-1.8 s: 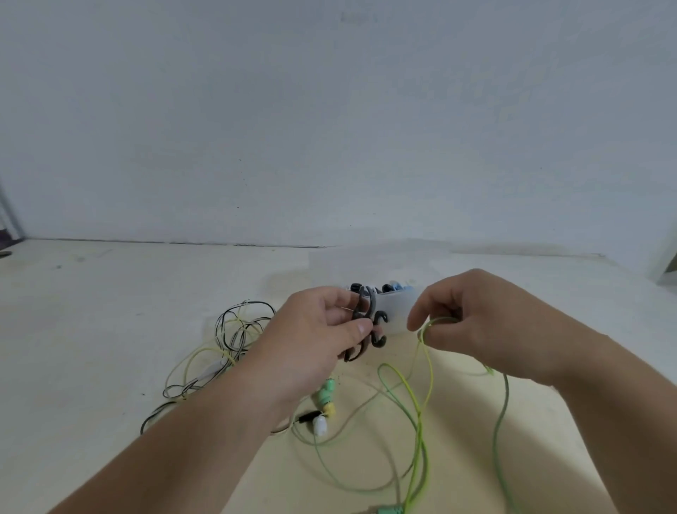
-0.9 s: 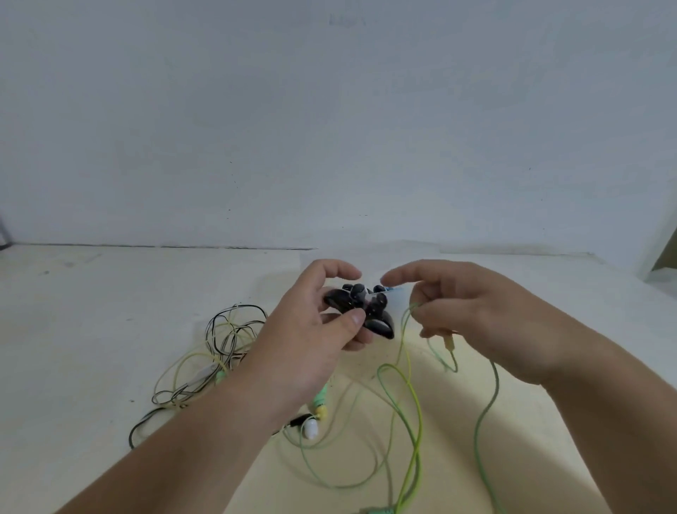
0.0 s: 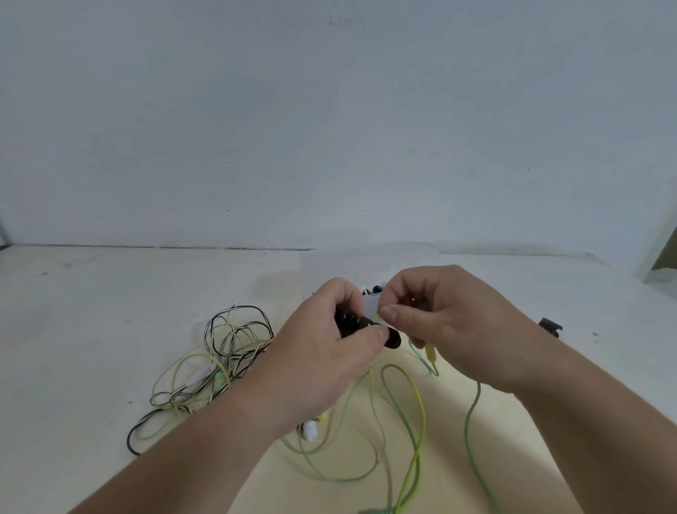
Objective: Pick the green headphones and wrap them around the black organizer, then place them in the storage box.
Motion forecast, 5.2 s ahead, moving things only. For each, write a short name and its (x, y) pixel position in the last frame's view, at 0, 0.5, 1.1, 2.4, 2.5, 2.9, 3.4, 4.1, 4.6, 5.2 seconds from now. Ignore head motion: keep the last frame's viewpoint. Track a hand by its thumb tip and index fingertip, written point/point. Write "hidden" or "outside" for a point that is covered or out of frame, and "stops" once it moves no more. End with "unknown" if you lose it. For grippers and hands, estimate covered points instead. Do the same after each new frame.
black cable organizer: (365, 326) (338, 307) (352, 315) (361, 332) (354, 316) (353, 311) (366, 318) (374, 310) (384, 344) (385, 349)
green wired earphones: (413, 397) (423, 270) (390, 391) (415, 367) (414, 364) (413, 363) (409, 368) (412, 367) (416, 374) (414, 373)
left hand: (393, 334)/(366, 321) (355, 323)/(346, 306) (350, 332)/(354, 317) (374, 355)/(380, 313) (376, 346)/(365, 303) (388, 340)/(368, 294) (367, 336)/(369, 300) (375, 331)/(367, 292) (398, 372)/(389, 322) (367, 358)/(392, 313)
right hand: (380, 309)/(384, 324) (508, 235)/(492, 243) (398, 270)/(387, 278) (432, 240)/(439, 275) (436, 238)/(434, 273) (407, 258)/(412, 294) (404, 256)/(403, 293) (418, 254)/(409, 282) (400, 259)/(393, 290) (430, 249)/(428, 280)

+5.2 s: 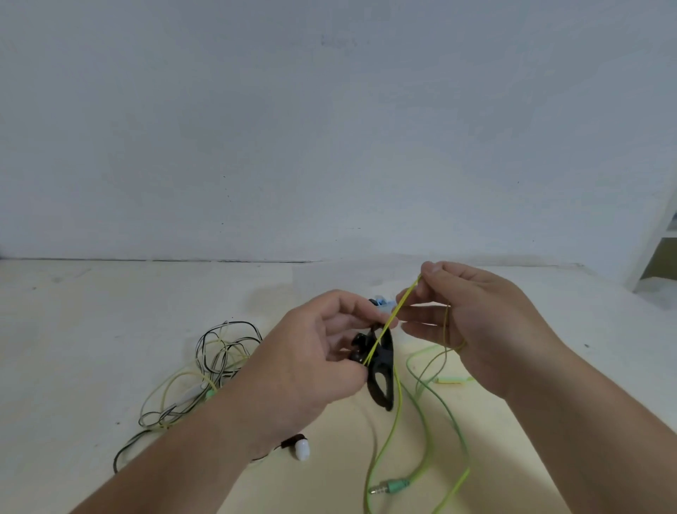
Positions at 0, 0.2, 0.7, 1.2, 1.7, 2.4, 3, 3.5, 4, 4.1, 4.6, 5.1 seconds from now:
black cable organizer: (378, 366) (382, 363) (375, 343) (329, 298) (356, 334) (361, 319) (338, 319) (371, 339) (337, 304) (339, 313) (341, 326) (368, 332)
green wired earphones: (407, 390) (410, 387) (410, 388) (373, 401) (383, 389) (380, 386) (367, 387) (374, 344) (355, 338) (353, 328) (358, 339) (374, 334)
left hand: (360, 375)/(384, 329) (363, 374)/(383, 342) (363, 361)/(373, 330) (321, 312)/(318, 286) (339, 344)/(352, 333) (348, 338)/(358, 306) (333, 331)/(337, 313) (364, 358)/(369, 326) (331, 320)/(333, 299) (334, 327)/(337, 309) (330, 340)/(345, 321) (357, 345)/(368, 316)
right hand: (422, 263)/(420, 296) (420, 265)/(415, 296) (409, 285)/(414, 318) (355, 359)/(356, 396) (394, 303)/(401, 338) (383, 304)/(381, 333) (357, 344)/(367, 379) (384, 301)/(390, 329) (355, 351)/(368, 386) (359, 350)/(374, 381) (376, 322)/(382, 341) (384, 301)/(388, 330)

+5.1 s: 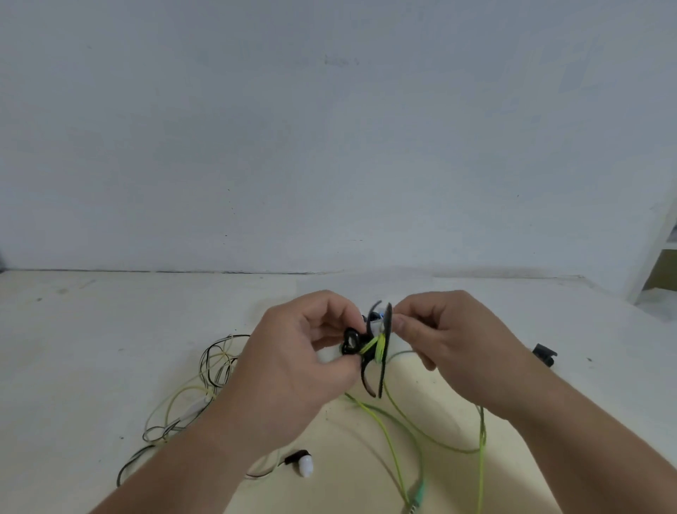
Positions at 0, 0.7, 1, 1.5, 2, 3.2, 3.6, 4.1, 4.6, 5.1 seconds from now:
black cable organizer: (371, 348) (335, 325) (347, 342) (370, 366) (353, 325) (343, 339) (345, 342) (362, 342) (329, 320) (335, 330)
green wired earphones: (378, 350) (347, 336) (357, 349) (377, 370) (356, 325) (350, 346) (350, 347) (366, 341) (334, 321) (342, 332)
left hand: (361, 361)/(372, 332) (334, 340)/(336, 324) (330, 358)/(351, 343) (350, 376)/(371, 354) (345, 346)/(345, 321) (323, 354)/(343, 337) (319, 357)/(344, 342) (354, 360)/(358, 333) (320, 339)/(320, 314) (330, 345)/(332, 329)
right hand: (387, 316)/(391, 346) (351, 366)/(349, 388) (372, 344)/(369, 356) (381, 314)/(396, 338) (361, 345)/(358, 386) (384, 357)/(375, 368) (394, 319)/(393, 333) (373, 339)/(366, 359) (360, 401)/(339, 406) (354, 368)/(360, 384)

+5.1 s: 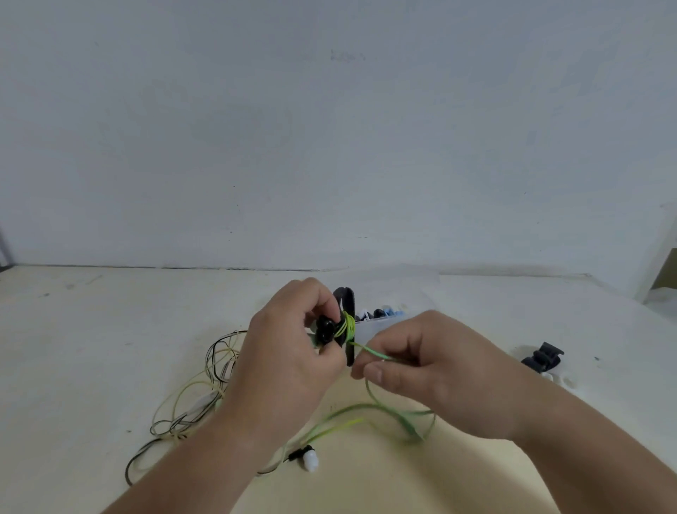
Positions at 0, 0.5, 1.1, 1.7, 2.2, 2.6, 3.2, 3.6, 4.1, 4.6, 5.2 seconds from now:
black cable organizer: (341, 326) (366, 360) (353, 314) (320, 302) (357, 346) (379, 356) (339, 315) (337, 323) (377, 368) (393, 376) (328, 302)
green wired earphones: (348, 329) (372, 362) (356, 315) (325, 302) (363, 349) (384, 357) (342, 317) (343, 324) (384, 370) (398, 376) (331, 303)
left hand: (335, 341)/(338, 325) (348, 367)/(366, 350) (340, 338)/(346, 313) (317, 315)/(311, 303) (343, 357)/(357, 338) (373, 369)/(378, 342) (329, 332)/(329, 315) (329, 342)/(336, 324) (357, 377)/(375, 360) (381, 386)/(392, 365) (324, 322)/(319, 303)
right hand: (360, 364)/(366, 380) (395, 315)/(389, 328) (367, 353)/(368, 377) (379, 362)/(362, 380) (379, 336)/(386, 365) (396, 300)/(394, 315) (357, 362)/(360, 397) (366, 362)/(371, 391) (407, 296)/(403, 308) (395, 305)/(386, 316) (359, 359)/(361, 374)

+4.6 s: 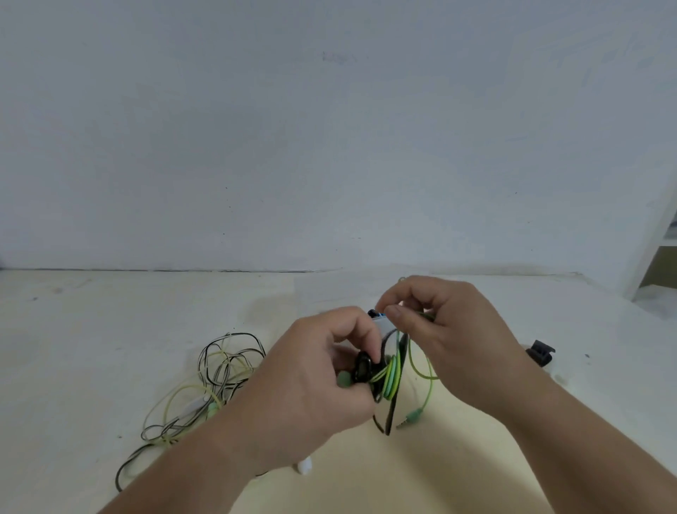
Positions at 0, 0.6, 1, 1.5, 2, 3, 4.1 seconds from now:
black cable organizer: (386, 376) (320, 303) (330, 314) (299, 299) (354, 352) (342, 321) (331, 314)
green wired earphones: (390, 376) (324, 304) (335, 314) (305, 299) (361, 353) (346, 318) (337, 313)
left hand: (374, 387)/(384, 365) (317, 323)/(311, 304) (322, 333)/(323, 314) (294, 319)/(291, 302) (340, 365)/(350, 345) (330, 338)/(332, 316) (333, 330)/(322, 309)
right hand: (387, 305)/(378, 317) (352, 360)/(354, 375) (367, 380)/(361, 392) (415, 295)/(399, 319) (415, 281)/(411, 331) (358, 370)/(350, 399) (364, 372)/(374, 414)

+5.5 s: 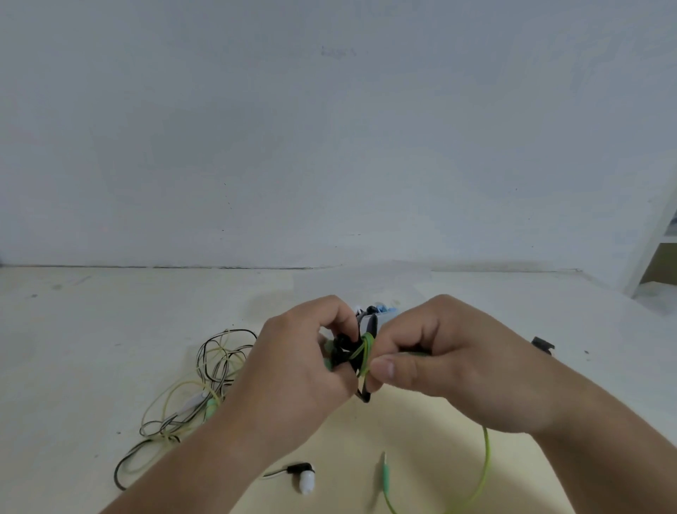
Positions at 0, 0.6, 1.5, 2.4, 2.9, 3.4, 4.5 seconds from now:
black cable organizer: (360, 353) (380, 358) (350, 333) (377, 352) (339, 317) (354, 348) (369, 327)
green wired earphones: (365, 352) (386, 358) (355, 334) (383, 351) (344, 316) (359, 351) (374, 327)
left hand: (367, 363)/(362, 342) (371, 369)/(379, 349) (340, 346)/(345, 326) (362, 364)/(372, 339) (335, 328)/(331, 310) (339, 360)/(358, 340) (373, 322)/(381, 323)
right hand: (376, 367)/(377, 392) (391, 302)/(397, 329) (364, 382)/(375, 409) (393, 296)/(392, 331) (359, 372)/(350, 401) (365, 337)/(379, 370) (393, 281)/(394, 312)

